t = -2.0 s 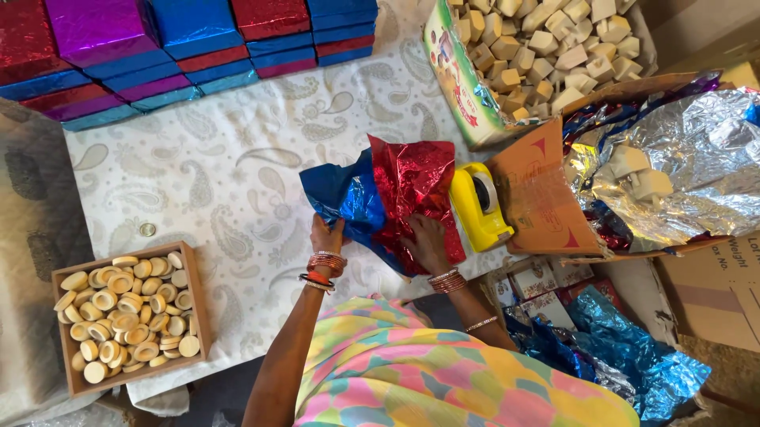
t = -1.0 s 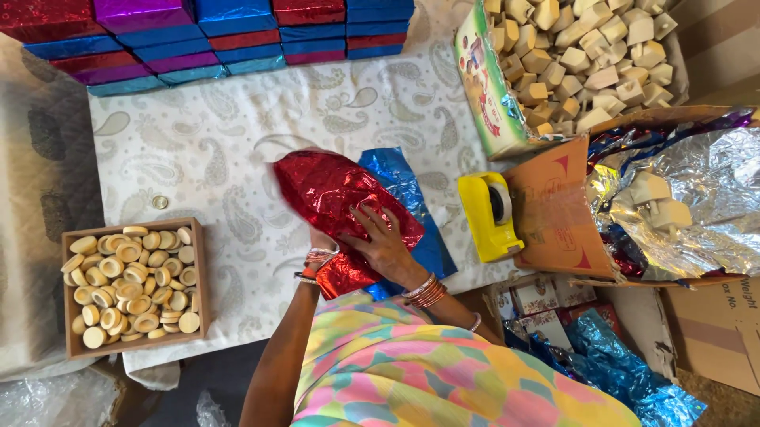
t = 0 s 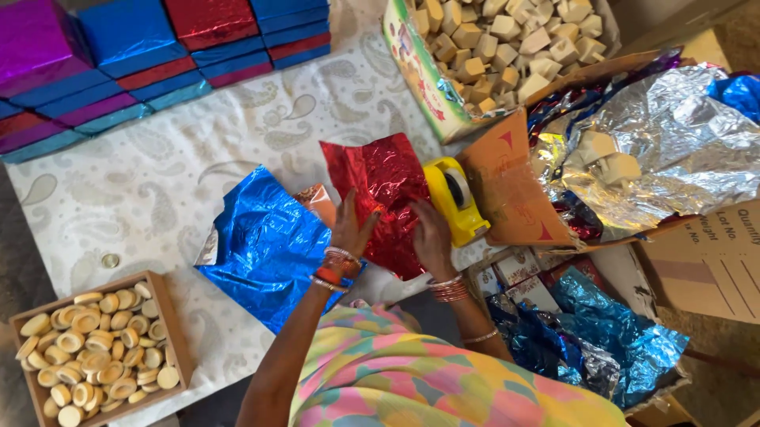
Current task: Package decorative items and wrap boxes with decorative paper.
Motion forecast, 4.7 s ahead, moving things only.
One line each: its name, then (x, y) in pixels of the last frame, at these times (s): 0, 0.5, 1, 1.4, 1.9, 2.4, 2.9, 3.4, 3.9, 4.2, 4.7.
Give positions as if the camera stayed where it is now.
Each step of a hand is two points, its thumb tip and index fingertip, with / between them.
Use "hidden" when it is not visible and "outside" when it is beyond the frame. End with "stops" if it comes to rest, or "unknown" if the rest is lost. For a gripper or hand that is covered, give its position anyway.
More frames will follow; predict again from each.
blue foil wrapping sheet: (271, 247) (271, 247) (271, 247) (271, 247) (271, 247) (297, 242) (279, 282) (311, 310) (326, 299) (315, 291) (304, 278)
red foil wrapping sheet: (382, 199) (391, 199) (387, 193) (391, 193) (418, 187) (383, 214) stops
yellow tape dispenser: (455, 200) (454, 194) (450, 193) (460, 196) (458, 196) (454, 206) (435, 228) stops
left hand: (378, 215)/(350, 187) (364, 216)/(352, 184) (366, 211)/(346, 180) (370, 212)/(355, 179) (407, 216)/(401, 175) (308, 233)/(298, 213) (245, 280)/(195, 284) (287, 305)/(255, 288) (302, 287)/(292, 277) (286, 265)/(288, 254) (264, 243)/(266, 238)
right hand: (419, 226)/(411, 205) (450, 209)/(487, 180) (447, 212)/(479, 184) (452, 219)/(487, 214) (453, 220)/(486, 217) (450, 228)/(479, 221) (348, 248)/(348, 225) (339, 268)/(331, 260) (334, 271)/(330, 255) (316, 257)/(306, 220) (327, 256)/(306, 212)

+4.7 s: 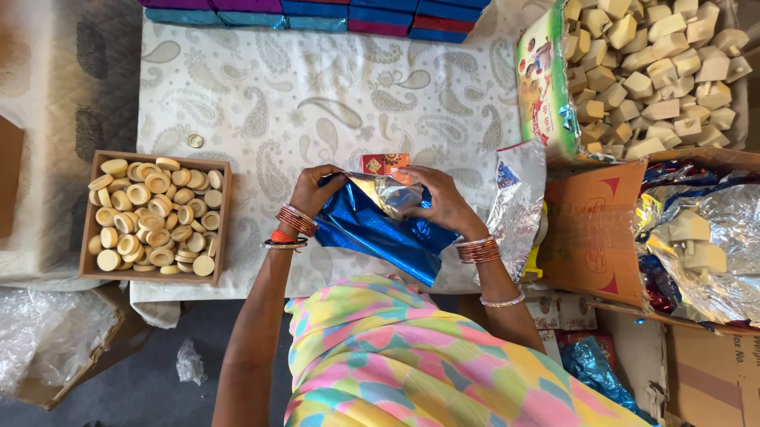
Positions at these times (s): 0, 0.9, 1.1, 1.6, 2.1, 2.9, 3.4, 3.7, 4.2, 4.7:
blue foil wrapping sheet: (380, 225) (401, 217) (395, 216) (383, 201) (384, 192) (400, 179) (402, 184) (395, 183) (394, 187) (388, 191)
left hand: (345, 180)/(348, 176) (340, 233)/(345, 221) (330, 211)/(331, 205) (309, 155)/(306, 157) (326, 142)/(320, 144) (339, 134)/(317, 119) (388, 185)/(372, 153) (374, 178)/(368, 159) (370, 184)/(360, 170) (368, 187)/(357, 181)
right hand: (402, 216)/(402, 168) (448, 152)/(443, 156) (455, 153)/(455, 164) (442, 162)/(449, 183) (445, 160)/(444, 173) (371, 185)/(375, 155) (381, 182)/(379, 155) (392, 174)/(401, 147) (411, 174)/(419, 159) (406, 179)/(409, 176)

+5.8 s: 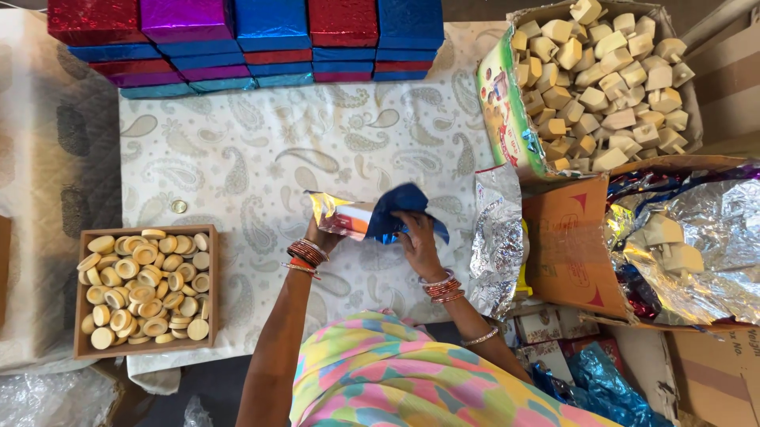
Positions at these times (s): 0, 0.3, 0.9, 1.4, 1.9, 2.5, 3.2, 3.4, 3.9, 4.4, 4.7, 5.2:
blue foil wrapping sheet: (389, 216) (380, 238) (377, 252) (380, 251) (380, 249) (381, 243) (375, 246) (370, 247) (367, 250) (383, 254) (389, 253) (383, 250)
small orange patterned box: (349, 219) (375, 233) (374, 234) (374, 233) (369, 228) (371, 230) (362, 240) (362, 240) (362, 240) (364, 247) stops
left hand: (318, 202)/(342, 211) (326, 188)/(357, 199) (362, 227)/(358, 202) (361, 223)/(357, 200) (358, 218)/(364, 196) (359, 218)/(367, 196) (335, 273)/(314, 261) (319, 269)/(302, 260) (322, 297)/(305, 270) (367, 269)/(375, 222) (365, 268)/(373, 216) (377, 265)/(370, 213)
right hand: (399, 234)/(395, 213) (395, 271)/(386, 263) (415, 265)/(407, 259) (401, 215)/(395, 192) (414, 189)/(419, 175) (425, 185)/(423, 185) (418, 245)/(429, 228) (413, 261)/(424, 243) (413, 288)/(426, 260) (414, 291)/(436, 263) (419, 291)/(434, 266) (423, 279)/(435, 256)

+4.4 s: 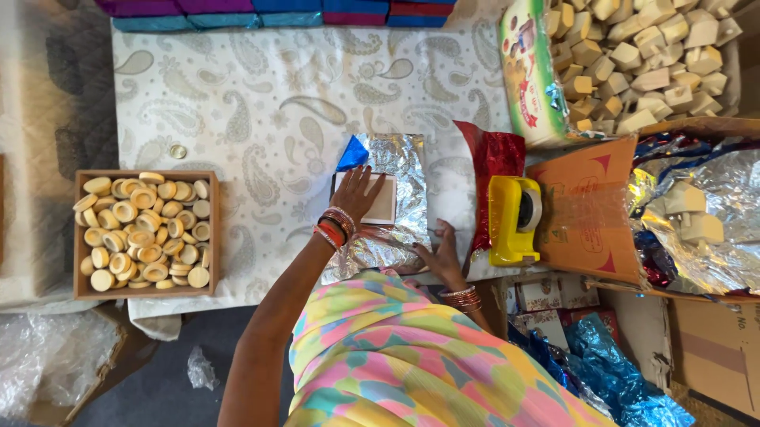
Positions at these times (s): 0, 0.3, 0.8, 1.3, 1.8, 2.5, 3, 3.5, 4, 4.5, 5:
blue foil wrapping sheet: (386, 208) (392, 207) (386, 202) (376, 199) (376, 204) (371, 211) (373, 214) (381, 217) stops
left hand: (369, 222)/(379, 173) (366, 221)/(377, 167) (378, 218)/(374, 163) (340, 178)/(332, 166) (319, 176)/(318, 174) (304, 172)/(308, 168) (366, 210)/(371, 187) (355, 206)/(364, 196) (355, 210)/(369, 191) (357, 219)/(368, 189) (358, 219)/(370, 192)
right hand: (414, 247)/(439, 219) (420, 247)/(437, 223) (425, 234)/(439, 211) (365, 231)/(352, 199) (363, 218)/(355, 192) (373, 188)/(370, 184) (374, 196)/(369, 188) (343, 258)/(343, 233) (324, 265)/(324, 254) (381, 269)/(368, 245) (377, 264)/(368, 252)

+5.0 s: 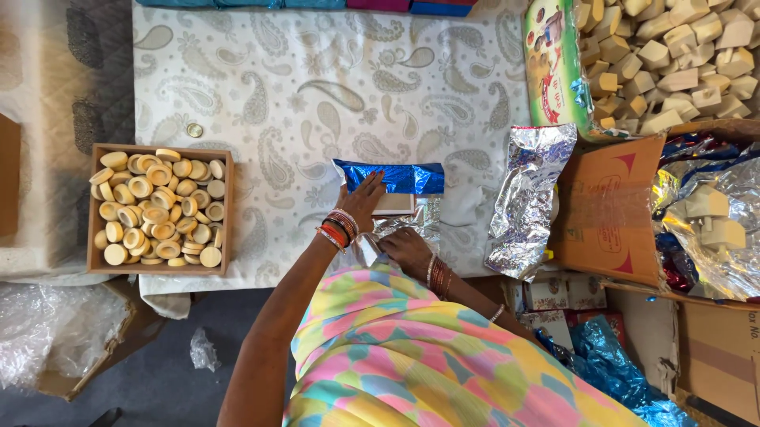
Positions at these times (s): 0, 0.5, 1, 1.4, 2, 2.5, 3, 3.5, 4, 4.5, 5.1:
blue foil wrapping sheet: (392, 211) (388, 197) (380, 190) (379, 186) (377, 186) (375, 188) stops
small orange patterned box: (392, 203) (392, 203) (378, 189) (377, 186) (375, 186) (373, 186) (376, 191) stops
left hand: (369, 210)/(383, 184) (360, 201)/(383, 183) (335, 230)/(367, 186) (348, 222)/(360, 197) (344, 193)/(345, 185) (350, 189)/(354, 171) (364, 175)/(373, 164) (370, 174)/(376, 164) (367, 185)/(371, 167) (372, 195)/(375, 169) (370, 196)/(375, 172)
right hand: (386, 257)/(378, 244) (392, 217)/(385, 211) (386, 191)/(390, 188) (385, 183)/(390, 180) (381, 184)/(386, 180) (380, 185)/(385, 181) (381, 189)/(381, 180) (380, 189)/(382, 182) (379, 190)/(383, 187) (383, 189)/(384, 170) (392, 179)/(387, 166)

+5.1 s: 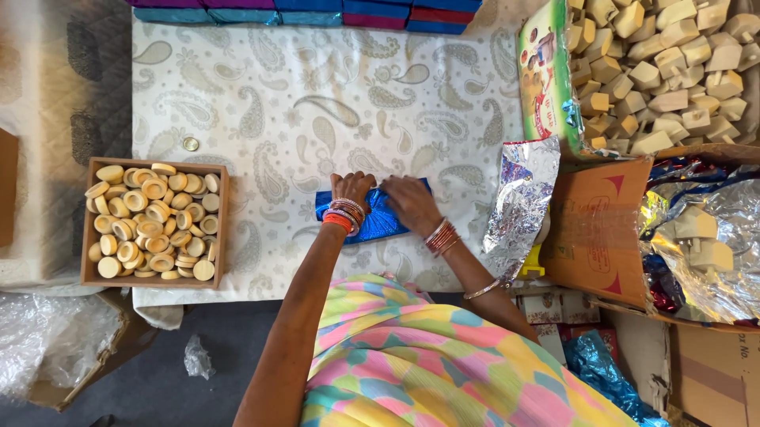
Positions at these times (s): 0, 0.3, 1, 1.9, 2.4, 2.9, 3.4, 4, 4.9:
left hand: (368, 212)/(373, 188) (367, 213)/(373, 191) (344, 209)/(348, 190) (374, 216)/(373, 185) (374, 212)/(372, 186) (371, 209)/(374, 190) (372, 228)/(373, 203) (370, 230)/(362, 220) (369, 227)/(364, 222)
right hand: (390, 197)/(385, 185) (398, 200)/(398, 190) (376, 208)/(374, 190) (379, 208)/(376, 191) (392, 203)/(392, 183) (387, 221)/(387, 196) (389, 214)/(386, 205) stops

